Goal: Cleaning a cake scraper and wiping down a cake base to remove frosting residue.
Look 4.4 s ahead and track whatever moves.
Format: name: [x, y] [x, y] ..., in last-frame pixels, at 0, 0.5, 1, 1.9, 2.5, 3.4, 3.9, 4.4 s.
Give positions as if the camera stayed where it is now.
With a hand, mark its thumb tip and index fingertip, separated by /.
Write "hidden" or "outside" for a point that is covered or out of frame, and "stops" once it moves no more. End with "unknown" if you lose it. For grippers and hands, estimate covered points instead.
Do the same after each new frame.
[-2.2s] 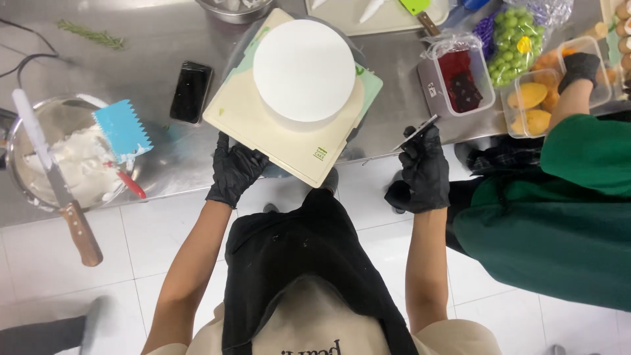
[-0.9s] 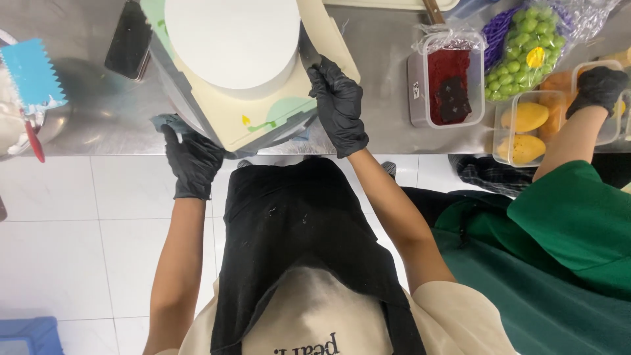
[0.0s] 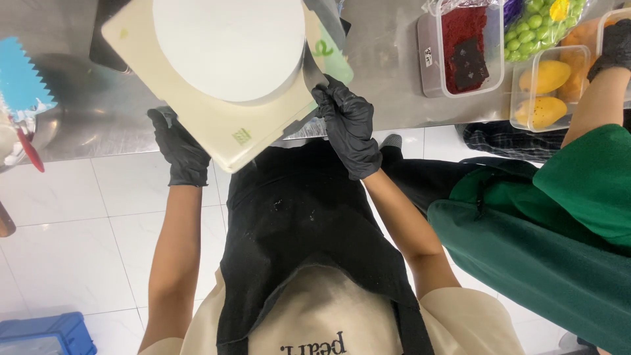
white frosted cake on square cream board: [229, 47] [236, 39] [230, 35] [244, 38] [219, 43] [247, 36] [221, 45] [247, 45]
black cake scraper: [314, 71] [311, 65] [304, 59] [310, 75] [295, 72] [310, 68] [295, 77] [315, 75]
round metal cake turntable: [238, 86] [234, 88] [251, 84] [241, 89] [256, 87] [245, 85] [258, 88] hidden
left hand: [150, 112]/[185, 95] [149, 115]/[192, 94] [177, 117]/[213, 104] [160, 117]/[201, 101] [219, 124]/[223, 107] [213, 123]/[234, 114] [255, 133]/[244, 112] [225, 121]/[234, 118]
right hand: [318, 95]/[321, 77] [317, 92]/[320, 73] [309, 82]/[311, 68] [316, 100]/[318, 84] [301, 94]/[304, 76] [317, 93]/[317, 77] [302, 101]/[303, 84] [319, 98]/[321, 81]

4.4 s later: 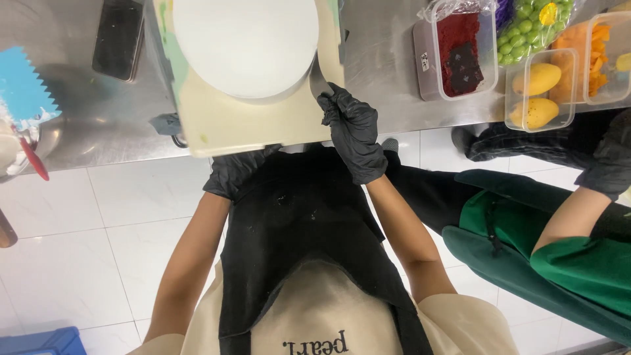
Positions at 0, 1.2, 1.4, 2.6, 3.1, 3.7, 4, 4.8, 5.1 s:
white frosted cake on square cream board: [248, 47] [255, 56] [262, 59] [264, 51] [248, 57] [267, 67] [264, 66] [276, 70] [265, 56]
black cake scraper: [318, 79] [415, 76] [453, 94] [257, 72] [202, 68] [217, 59] [237, 40] [270, 27] [228, 72]
left hand: [226, 123]/[234, 120] [286, 148]/[284, 126] [300, 148]/[296, 126] [228, 142]/[239, 128] [193, 124]/[210, 112] [209, 131]/[220, 118] [200, 131]/[213, 118] [204, 135]/[221, 122] [196, 129]/[215, 120]
right hand: [322, 102]/[324, 85] [417, 101]/[421, 98] [453, 117]/[458, 110] [276, 61]/[274, 32] [217, 62]/[216, 40] [230, 51]/[231, 30] [249, 35]/[252, 14] [289, 23]/[296, 8] [244, 61]/[243, 40]

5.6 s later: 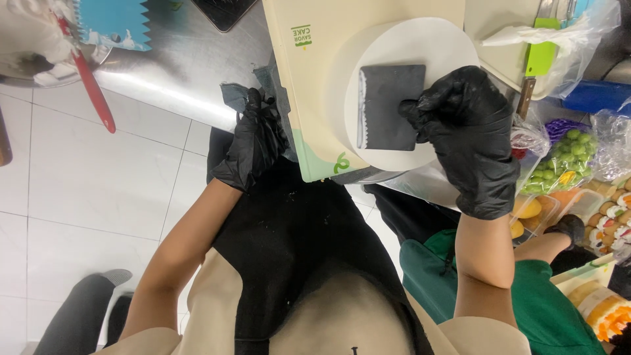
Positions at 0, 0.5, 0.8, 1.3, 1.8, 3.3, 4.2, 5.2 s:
white frosted cake on square cream board: [389, 74] [398, 71] [397, 71] [399, 67] [398, 70] [404, 84] [405, 84] [409, 91]
black cake scraper: [390, 107] [381, 125] [379, 112] [407, 108] [399, 98] [396, 88] [399, 90] [404, 94]
round metal cake turntable: hidden [356, 113] [353, 115] [349, 109] [344, 109] [348, 102] stops
left hand: [258, 91]/[272, 98] [266, 97]/[291, 105] [252, 90]/[283, 96] [264, 105]/[286, 101] [240, 86]/[280, 85] [253, 89]/[278, 89] [256, 87]/[284, 84] [263, 84]/[291, 82]
right hand: [409, 113]/[433, 102] [402, 131]/[423, 116] [397, 114]/[421, 104] [430, 110]/[454, 103] [419, 100]/[444, 94] [412, 90]/[440, 87] [417, 94]/[444, 93] [420, 99]/[447, 97]

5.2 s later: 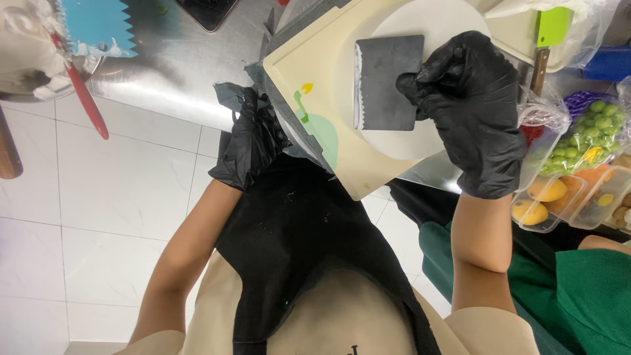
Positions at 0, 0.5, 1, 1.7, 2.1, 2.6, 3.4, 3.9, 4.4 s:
white frosted cake on square cream board: [399, 79] [393, 80] [400, 84] [389, 89] [382, 87] [383, 87] [381, 81] stops
black cake scraper: [387, 83] [424, 98] [407, 94] [377, 99] [444, 85] [377, 105] [366, 108] [390, 105] [398, 91]
left hand: [250, 88]/[280, 83] [251, 91]/[283, 96] [233, 85]/[274, 85] [241, 95]/[270, 98] [229, 93]/[263, 88] [260, 113]/[280, 107] [248, 96]/[279, 111] [248, 100]/[271, 96] [234, 96]/[265, 90]
right hand: [404, 86]/[432, 80] [443, 104]/[475, 87] [423, 99]/[449, 92] [395, 100]/[419, 95] [464, 90]/[497, 83] [395, 104]/[419, 94] [385, 110]/[406, 102] [409, 108]/[441, 93] [413, 96]/[440, 86]

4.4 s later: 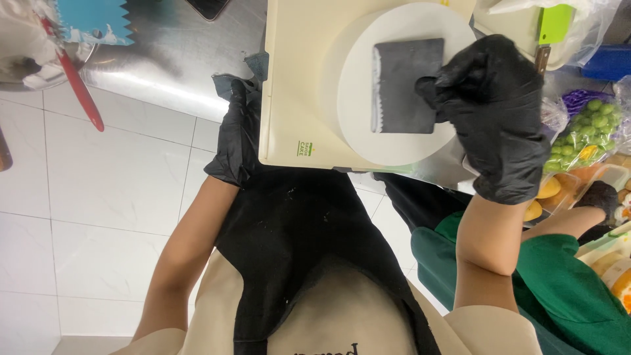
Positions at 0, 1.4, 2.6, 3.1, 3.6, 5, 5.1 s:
white frosted cake on square cream board: [385, 77] [379, 73] [393, 71] [393, 55] [405, 51] outside outside
black cake scraper: [407, 86] [397, 108] [425, 146] [585, 161] [469, 163] [604, 98] [609, 100]
round metal cake turntable: hidden hidden [351, 98] [344, 83] outside stops
left hand: [236, 84]/[269, 79] [260, 104]/[286, 97] [251, 85]/[275, 84] [253, 99]/[282, 95] [294, 152]/[298, 132] [301, 124]/[299, 116] [303, 119]/[299, 112]
right hand: [423, 92]/[452, 83] [416, 110]/[444, 102] [453, 155]/[477, 148] [591, 166]/[566, 171] [466, 172]/[466, 158] [610, 100]/[614, 82] [613, 102]/[612, 88]

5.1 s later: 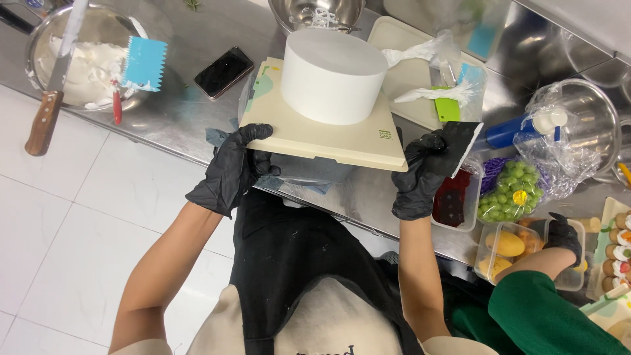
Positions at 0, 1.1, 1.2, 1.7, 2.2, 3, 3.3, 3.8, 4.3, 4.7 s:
white frosted cake on square cream board: [329, 91] [325, 96] [324, 99] [320, 125] [321, 133] stops
black cake scraper: [458, 146] [451, 146] [446, 152] [446, 196] [188, 152] [50, 87] [50, 87] [50, 87] hidden hidden
grey-blue cloth: [218, 138] [218, 138] [218, 138] [218, 138] [218, 138] [218, 138] [209, 150] [203, 240] [320, 241] [330, 220]
left hand: [267, 130]/[267, 136] [265, 137]/[265, 145] [267, 150]/[269, 158] [270, 185]/[275, 178] [249, 216]/[257, 207] [177, 162]/[179, 142] [189, 139]/[191, 127] [170, 253]/[178, 231] [291, 209]/[295, 210] [300, 208]/[304, 210]
right hand: [453, 141]/[447, 134] [449, 137]/[442, 131] [445, 143]/[439, 130] [443, 178]/[434, 190] [187, 152]/[181, 139] [102, 159]/[101, 144] [222, 241]/[223, 227] [214, 268]/[225, 242] [318, 235]/[326, 230] [320, 219]/[324, 206]

